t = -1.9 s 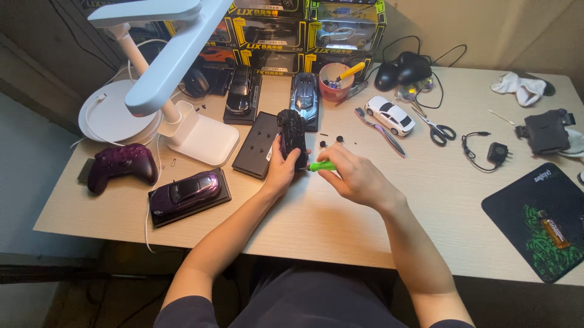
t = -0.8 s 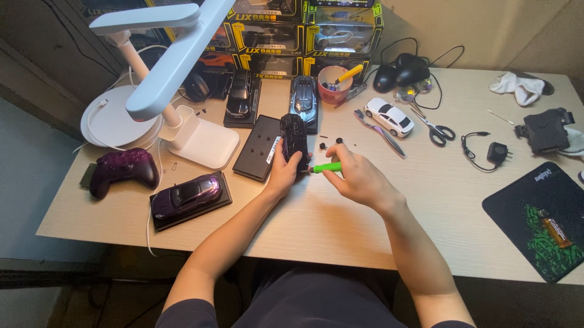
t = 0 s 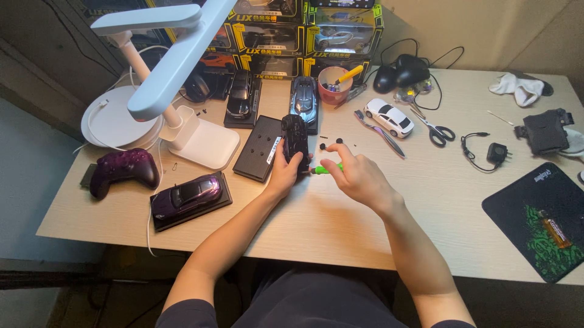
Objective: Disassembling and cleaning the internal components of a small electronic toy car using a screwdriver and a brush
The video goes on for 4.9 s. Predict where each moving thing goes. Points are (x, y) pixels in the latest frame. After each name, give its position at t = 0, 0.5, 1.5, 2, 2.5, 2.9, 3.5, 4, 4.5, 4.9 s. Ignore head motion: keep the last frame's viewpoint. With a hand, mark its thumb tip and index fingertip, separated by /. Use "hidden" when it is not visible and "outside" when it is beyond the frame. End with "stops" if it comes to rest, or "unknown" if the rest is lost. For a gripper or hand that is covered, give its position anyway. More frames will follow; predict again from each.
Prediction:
dark blue toy car: (295, 143) (295, 143) (295, 143) (295, 144) (294, 143) (295, 144) (296, 146) (300, 146) (304, 147) (308, 147)
green-handled screwdriver: (323, 169) (324, 169) (325, 172) (324, 168) (324, 169) (324, 168) (333, 180) stops
right hand: (327, 162)/(331, 152) (324, 176)/(332, 152) (329, 176)/(327, 150) (334, 158)/(334, 148) (330, 174)/(327, 153) (326, 168)/(330, 150) (314, 171)/(319, 172) (308, 177)/(309, 173) (320, 182)/(315, 174) (317, 181)/(316, 177)

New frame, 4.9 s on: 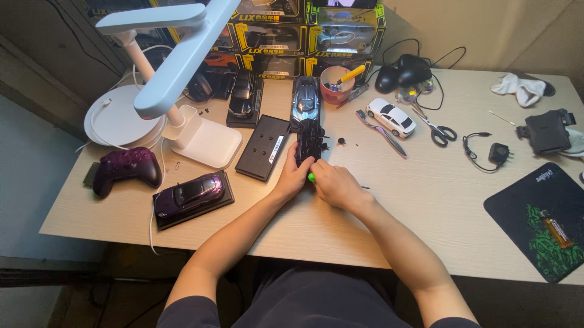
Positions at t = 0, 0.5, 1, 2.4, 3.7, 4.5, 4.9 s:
green-handled screwdriver: (336, 182) (379, 154) (388, 149) (342, 151) stops
right hand: (319, 181)/(318, 177) (362, 147)/(362, 148) (374, 141)/(372, 147) (349, 152)/(343, 150) (341, 152)/(358, 168) (344, 158)/(353, 135) (348, 145)/(352, 134)

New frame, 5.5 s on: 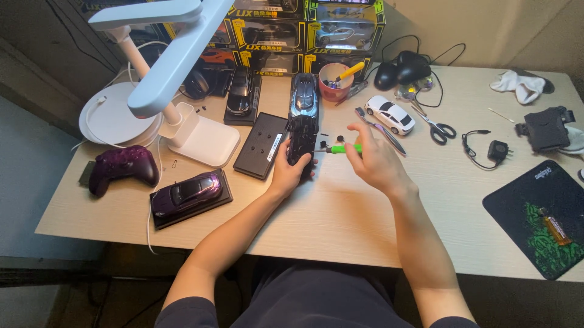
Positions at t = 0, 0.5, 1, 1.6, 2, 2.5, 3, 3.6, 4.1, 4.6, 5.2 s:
dark blue toy car: (302, 147) (301, 146) (302, 147) (303, 145) (318, 150) (295, 138) (325, 161) (328, 167) (293, 134) (302, 140) (328, 173)
green-handled screwdriver: (339, 149) (339, 151) (339, 147) (357, 153) (337, 175) (336, 172) (371, 144) (388, 142) (344, 177) (337, 180) (386, 149)
left hand: (309, 155)/(298, 140) (309, 154)/(298, 139) (309, 154)/(298, 140) (310, 154)/(298, 136) (309, 160)/(312, 138) (296, 150)/(285, 128) (309, 175)/(325, 151) (317, 180)/(328, 154) (296, 144)/(284, 126) (305, 151)/(293, 130) (320, 185)/(328, 161)
right hand: (348, 146)/(351, 128) (345, 143)/(351, 131) (348, 148)/(352, 128) (358, 130)/(360, 136) (325, 147)/(314, 145) (321, 153)/(312, 149) (377, 119)/(376, 115) (392, 112)/(391, 109) (314, 183)/(317, 176) (311, 184)/(314, 181) (367, 139)/(366, 136)

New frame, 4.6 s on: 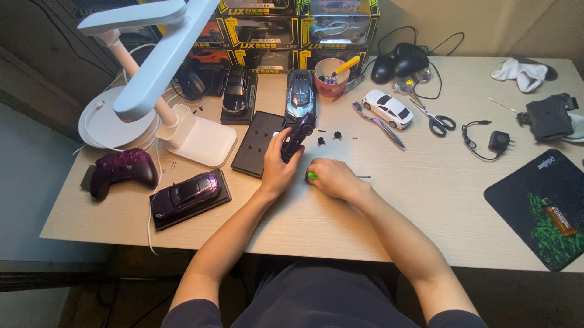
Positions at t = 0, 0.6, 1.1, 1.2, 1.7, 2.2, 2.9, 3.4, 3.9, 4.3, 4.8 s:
dark blue toy car: (297, 138) (324, 169) (323, 173) stops
green-handled screwdriver: (336, 176) (384, 143) (379, 147) (379, 147) (384, 143) (379, 145) (375, 144) (378, 143) (383, 137) (378, 138) (344, 171)
black plastic display base: (257, 144) (257, 144) (257, 144) (257, 144) (257, 144) (257, 144) (257, 144) (257, 144) (261, 144) (251, 132) (296, 137)
left hand: (302, 148)/(289, 128) (318, 181)/(326, 157) (324, 192)/(332, 161) (325, 192)/(332, 162) (325, 192)/(333, 164) (325, 191)/(333, 165) (325, 192)/(333, 165) (325, 193)/(332, 165) (280, 152)/(260, 133) (260, 144)/(249, 128) (283, 135)/(292, 133)
right hand: (309, 180)/(312, 178) (365, 134)/(364, 130) (355, 137)/(353, 135) (354, 137)/(352, 135) (366, 132)/(363, 131) (356, 138)/(355, 136) (351, 134)/(352, 134) (356, 130)/(357, 130) (361, 124)/(362, 124) (352, 127)/(353, 126) (312, 157)/(315, 157)

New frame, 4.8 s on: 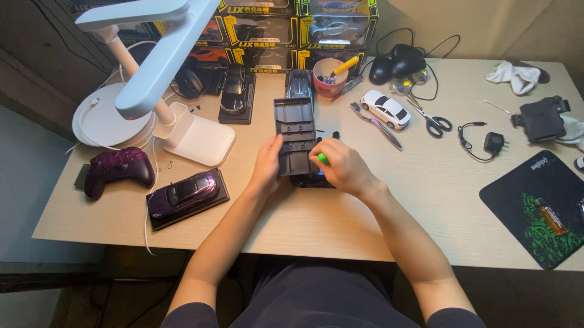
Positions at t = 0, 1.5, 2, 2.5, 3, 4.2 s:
dark blue toy car: (315, 179) (315, 179) (315, 179) (315, 179) (315, 179) (332, 161)
green-handled screwdriver: (343, 171) (362, 169) (364, 168) (360, 173) (360, 173) (370, 161)
black plastic display base: (296, 137) (266, 141) (266, 147) stops
left hand: (282, 135)/(291, 132) (255, 134)/(257, 135) (259, 141)/(250, 141) (396, 232)/(413, 232) (410, 300)/(419, 310) (336, 188)/(338, 139)
right hand: (311, 157)/(314, 157) (329, 200)/(331, 159) (326, 186)/(332, 153) (330, 193)/(332, 163) (332, 193)/(333, 163) (332, 181)/(335, 149)

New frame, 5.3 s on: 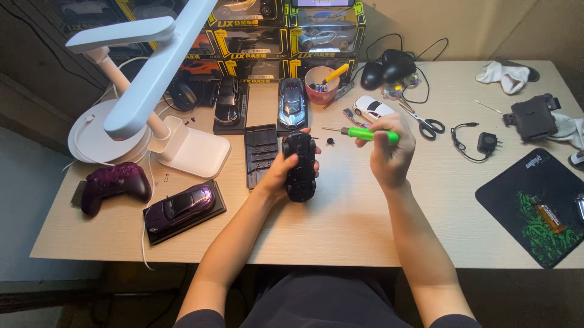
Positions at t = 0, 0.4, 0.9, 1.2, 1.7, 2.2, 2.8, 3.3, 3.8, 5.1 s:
dark blue toy car: (300, 166) (300, 165) (288, 157) stops
green-handled screwdriver: (360, 133) (340, 144) (331, 147) stops
left hand: (297, 157)/(309, 130) (307, 169)/(307, 127) (293, 165)/(292, 123) (296, 162)/(295, 122) (294, 160)/(292, 122) (296, 160)/(294, 122) (299, 161)/(296, 124) (298, 163)/(297, 125) (298, 162)/(295, 124) (302, 164)/(298, 125)
right hand: (380, 135)/(371, 134) (351, 146)/(350, 139) (345, 145)/(348, 171) (340, 147)/(342, 141) (335, 144)/(342, 141) (330, 146)/(344, 143) (340, 141)/(347, 165) (340, 140)/(346, 150) (336, 145)/(344, 139) (331, 147)/(340, 141)

